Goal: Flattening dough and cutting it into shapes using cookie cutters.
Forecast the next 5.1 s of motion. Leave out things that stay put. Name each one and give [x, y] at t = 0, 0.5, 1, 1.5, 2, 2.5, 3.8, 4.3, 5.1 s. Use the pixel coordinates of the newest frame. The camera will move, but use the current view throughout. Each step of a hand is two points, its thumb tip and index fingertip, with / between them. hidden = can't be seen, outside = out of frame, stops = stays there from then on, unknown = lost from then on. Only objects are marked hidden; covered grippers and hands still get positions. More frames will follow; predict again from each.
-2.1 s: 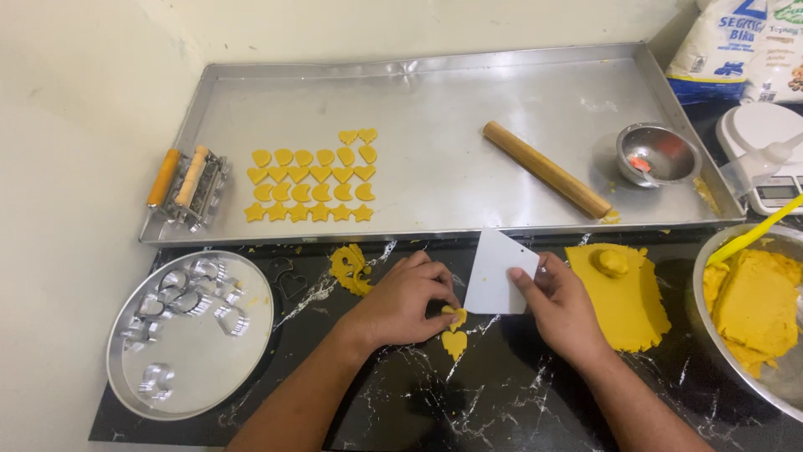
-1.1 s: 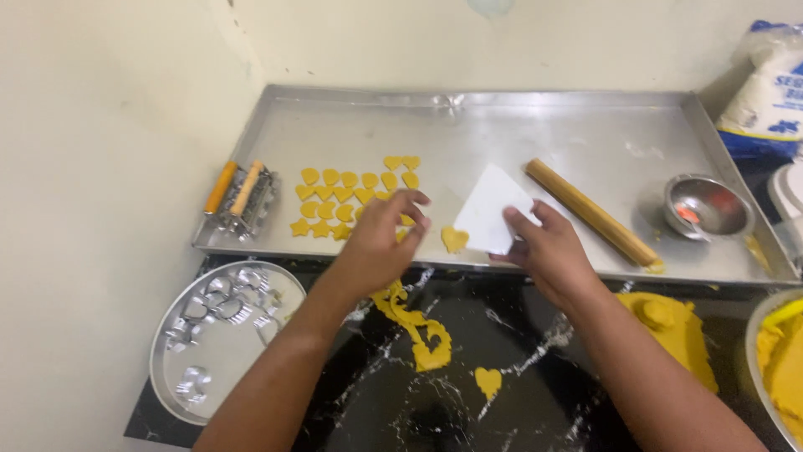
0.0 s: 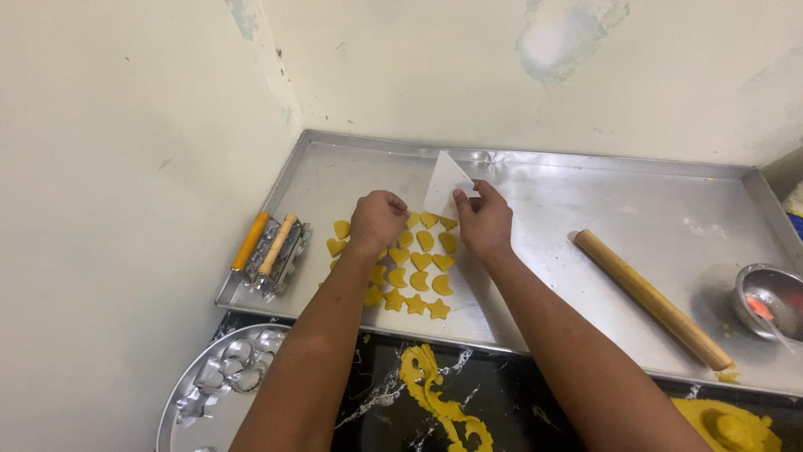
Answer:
white plastic dough scraper: [447, 187] [460, 189] [530, 215] [535, 222] [535, 222] [558, 246] outside outside outside
heart-shaped dough cutout: [412, 218] [410, 216] hidden hidden hidden hidden [394, 224] stops
left hand: [407, 214]/[404, 211] [403, 221]/[411, 215] [418, 222]/[425, 213] [436, 220]/[444, 206] [441, 225]/[445, 215] [432, 225]/[434, 221] outside outside outside
right hand: [457, 192]/[467, 186] [472, 198]/[479, 192] [544, 225]/[549, 222] [549, 232]/[555, 229] [549, 235]/[554, 231] [579, 252]/[576, 249] outside outside outside

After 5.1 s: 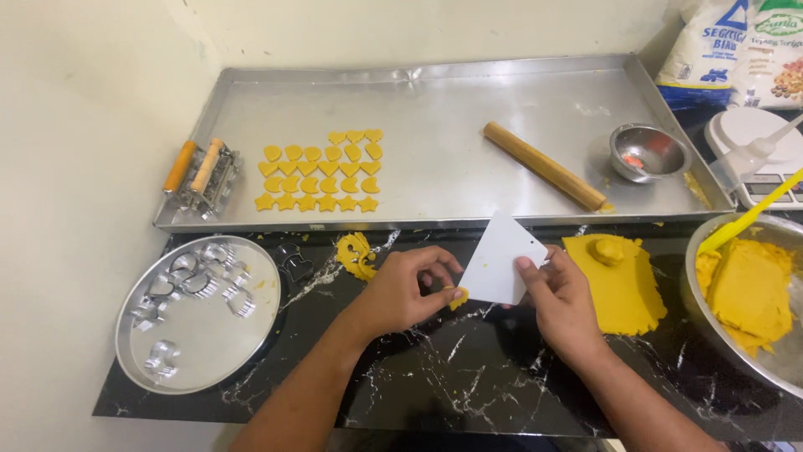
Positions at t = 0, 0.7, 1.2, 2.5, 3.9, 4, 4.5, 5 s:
white plastic dough scraper: [503, 261] [452, 143] [454, 142] [453, 141] [470, 195] [463, 207] [486, 210] [488, 211]
heart-shaped dough cutout: [458, 298] [319, 135] [318, 141] [317, 132] [312, 136] stops
yellow dough scraps: [356, 256] [356, 256] [356, 256] [356, 256] [356, 256] [356, 256] [382, 291] [384, 289]
left hand: [460, 297]/[455, 274] [321, 131]/[322, 128] [315, 131]/[315, 132] [324, 140]/[326, 133] [376, 194]/[369, 188] [375, 217]/[366, 212] [373, 251]/[347, 241] [388, 273]/[382, 246]
right hand: [520, 263]/[516, 261] [471, 145]/[474, 156] [473, 147]/[472, 158] [471, 147]/[471, 152] [481, 172]/[477, 169] [483, 201]/[488, 190] [502, 214]/[489, 199] [505, 233]/[494, 204]

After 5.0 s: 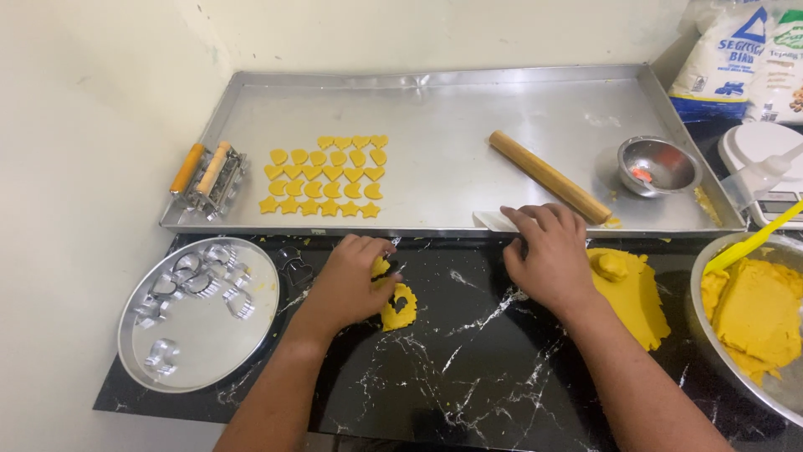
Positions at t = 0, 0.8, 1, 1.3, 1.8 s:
yellow dough scraps: [393, 296] [448, 283] [463, 279] [487, 274] [498, 282]
left hand: [397, 280]/[391, 253] [407, 288]/[396, 284] [404, 254]/[387, 271] [492, 230]/[491, 252] [504, 287]/[499, 256]
right hand: [517, 244]/[506, 214] [501, 258]/[490, 231] [486, 263]/[485, 246] [495, 245]/[455, 244] [517, 236]/[474, 250]

